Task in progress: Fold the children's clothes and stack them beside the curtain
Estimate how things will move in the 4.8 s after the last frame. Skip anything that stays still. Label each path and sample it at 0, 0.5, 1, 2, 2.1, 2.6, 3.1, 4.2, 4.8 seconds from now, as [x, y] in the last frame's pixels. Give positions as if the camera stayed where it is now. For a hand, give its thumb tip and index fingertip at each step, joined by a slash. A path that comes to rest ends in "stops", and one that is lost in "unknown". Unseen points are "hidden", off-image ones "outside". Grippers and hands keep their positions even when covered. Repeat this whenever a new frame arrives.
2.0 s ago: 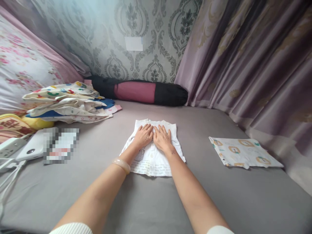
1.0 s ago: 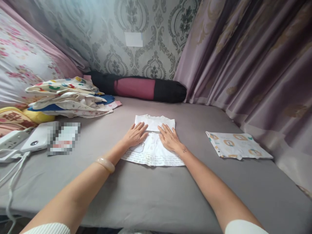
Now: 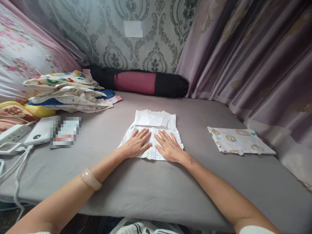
white baby shirt: [153, 135] [153, 135] [154, 134] [153, 134] [153, 134] [153, 132] [153, 132] [157, 130] [158, 126]
left hand: [151, 145]/[151, 133] [151, 153]/[154, 149] [151, 159]/[153, 155] [151, 151]/[149, 153] [151, 151]/[148, 153] [150, 149]/[152, 149] [146, 149]/[154, 146] [156, 123]/[156, 124] [156, 117]/[156, 118]
right hand: [156, 146]/[154, 135] [155, 157]/[153, 144] [153, 165]/[151, 149] [157, 155]/[157, 156] [157, 154]/[157, 156] [160, 149]/[159, 151] [180, 154]/[165, 146] [180, 129]/[179, 131] [178, 120]/[177, 117]

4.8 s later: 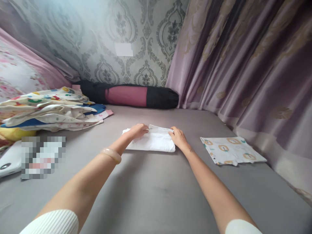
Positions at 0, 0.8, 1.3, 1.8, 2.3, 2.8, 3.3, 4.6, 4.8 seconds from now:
left hand: [148, 131]/[148, 132] [122, 135]/[121, 138] [125, 137]/[124, 135] [145, 142]/[148, 139] [146, 138]/[147, 133] [143, 139]/[143, 133] [134, 139]/[133, 132] [140, 138]/[138, 131] [140, 138]/[138, 131]
right hand: [170, 132]/[170, 129] [173, 139]/[174, 138] [173, 141]/[174, 140] [149, 141]/[148, 135] [148, 138]/[147, 132] [152, 139]/[151, 132] [162, 139]/[164, 133] [159, 138]/[160, 132] [158, 138]/[160, 132]

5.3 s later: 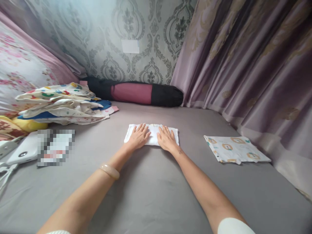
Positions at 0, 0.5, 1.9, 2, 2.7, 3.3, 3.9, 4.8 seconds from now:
left hand: [149, 134]/[148, 128] [151, 135]/[150, 129] [129, 131]/[128, 129] [129, 131]/[128, 129] [129, 132]/[128, 128] [121, 128]/[123, 126] [123, 127]/[125, 124] [139, 132]/[141, 129]
right hand: [158, 134]/[160, 128] [157, 135]/[158, 129] [140, 133]/[144, 127] [140, 133]/[144, 127] [133, 132]/[137, 126] [131, 131]/[134, 125] [126, 132]/[129, 125] [143, 132]/[144, 125]

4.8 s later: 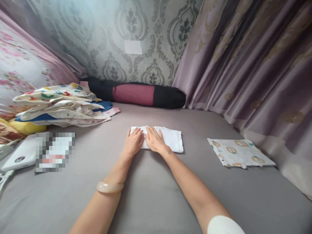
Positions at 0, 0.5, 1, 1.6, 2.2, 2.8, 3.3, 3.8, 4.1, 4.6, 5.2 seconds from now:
white baby shirt: [156, 139] [156, 139] [156, 139] [157, 138] [156, 139] [156, 139] [162, 115] [159, 141] stops
left hand: [142, 135]/[144, 132] [150, 139]/[150, 133] [147, 136]/[146, 131] [147, 134]/[145, 133] [142, 131]/[143, 129] [141, 130]/[143, 128] [141, 112]/[142, 110] [135, 142]/[143, 140] [134, 149]/[142, 146] [154, 135]/[154, 130] [149, 133]/[145, 128]
right hand: [147, 135]/[147, 128] [157, 138]/[157, 131] [163, 135]/[164, 130] [168, 135]/[169, 131] [174, 134]/[170, 131] [174, 133]/[170, 130] [182, 121]/[178, 119] [181, 146]/[173, 144] [181, 152]/[171, 149] [157, 136]/[156, 129] [164, 135]/[166, 129]

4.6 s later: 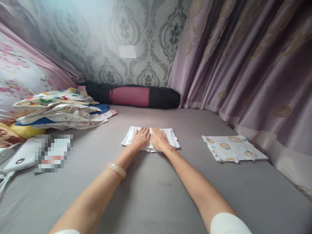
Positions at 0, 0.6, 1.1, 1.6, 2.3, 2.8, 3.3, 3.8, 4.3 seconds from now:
left hand: [149, 134]/[150, 130] [144, 133]/[141, 128] [137, 135]/[137, 129] [141, 133]/[142, 128] [148, 135]/[147, 129] [151, 135]/[151, 130] [131, 136]/[129, 135] [129, 136]/[128, 139] [128, 135]/[128, 137]
right hand: [152, 135]/[152, 128] [159, 134]/[162, 128] [167, 136]/[169, 129] [161, 133]/[162, 127] [157, 134]/[158, 128] [154, 135]/[154, 129] [146, 134]/[148, 127] [145, 134]/[147, 128] [137, 134]/[141, 128]

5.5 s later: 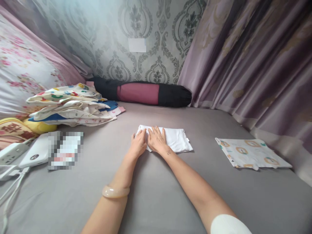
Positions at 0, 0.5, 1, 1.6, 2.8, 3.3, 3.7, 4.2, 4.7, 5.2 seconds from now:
white baby shirt: [164, 139] [164, 139] [164, 139] [164, 139] [164, 139] [165, 141] [166, 141] [165, 144] [198, 142] [259, 152]
left hand: [143, 139]/[148, 130] [147, 136]/[149, 129] [156, 141]/[155, 134] [156, 141]/[155, 134] [149, 138]/[148, 133] [141, 133]/[138, 130] [142, 132]/[139, 135] [145, 132]/[139, 134] [175, 125]/[167, 124] [227, 138]/[219, 139]
right hand: [150, 135]/[148, 129] [154, 133]/[155, 126] [161, 135]/[163, 129] [166, 135]/[171, 129] [175, 134]/[181, 130] [184, 133]/[183, 133] [185, 136]/[184, 137] [182, 140]/[183, 137] [208, 139]/[206, 139] [264, 144]/[262, 147]

